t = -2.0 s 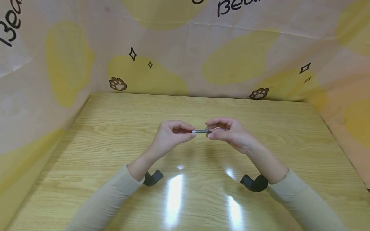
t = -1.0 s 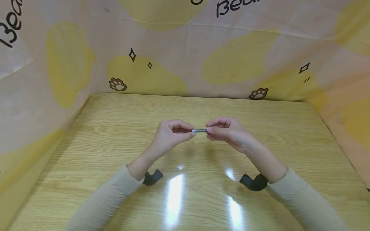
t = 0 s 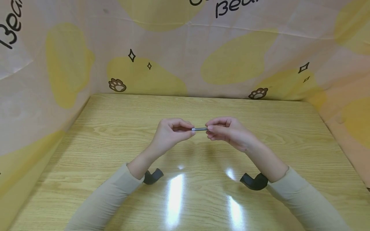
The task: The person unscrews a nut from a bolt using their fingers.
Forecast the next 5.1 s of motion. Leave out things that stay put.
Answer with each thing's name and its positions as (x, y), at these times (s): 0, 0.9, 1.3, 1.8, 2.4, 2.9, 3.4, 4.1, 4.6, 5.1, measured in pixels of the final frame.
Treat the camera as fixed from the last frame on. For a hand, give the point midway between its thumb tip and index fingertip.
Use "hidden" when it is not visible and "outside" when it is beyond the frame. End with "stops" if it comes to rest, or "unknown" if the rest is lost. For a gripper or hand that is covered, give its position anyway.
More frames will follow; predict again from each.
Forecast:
small metal nut: (208, 129) (208, 128) (208, 128) (209, 128) (207, 129) (210, 128) (212, 128) (218, 128) stops
right hand: (206, 128) (207, 127) (207, 127) (206, 128) (207, 128) (207, 128) (209, 128) (216, 128) stops

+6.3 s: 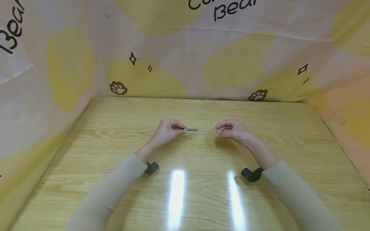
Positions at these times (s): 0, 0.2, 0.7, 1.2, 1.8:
small metal nut: (217, 132) (215, 132) (210, 135) (207, 136) (207, 137)
right hand: (214, 133) (212, 134) (207, 136) (204, 138) (204, 139)

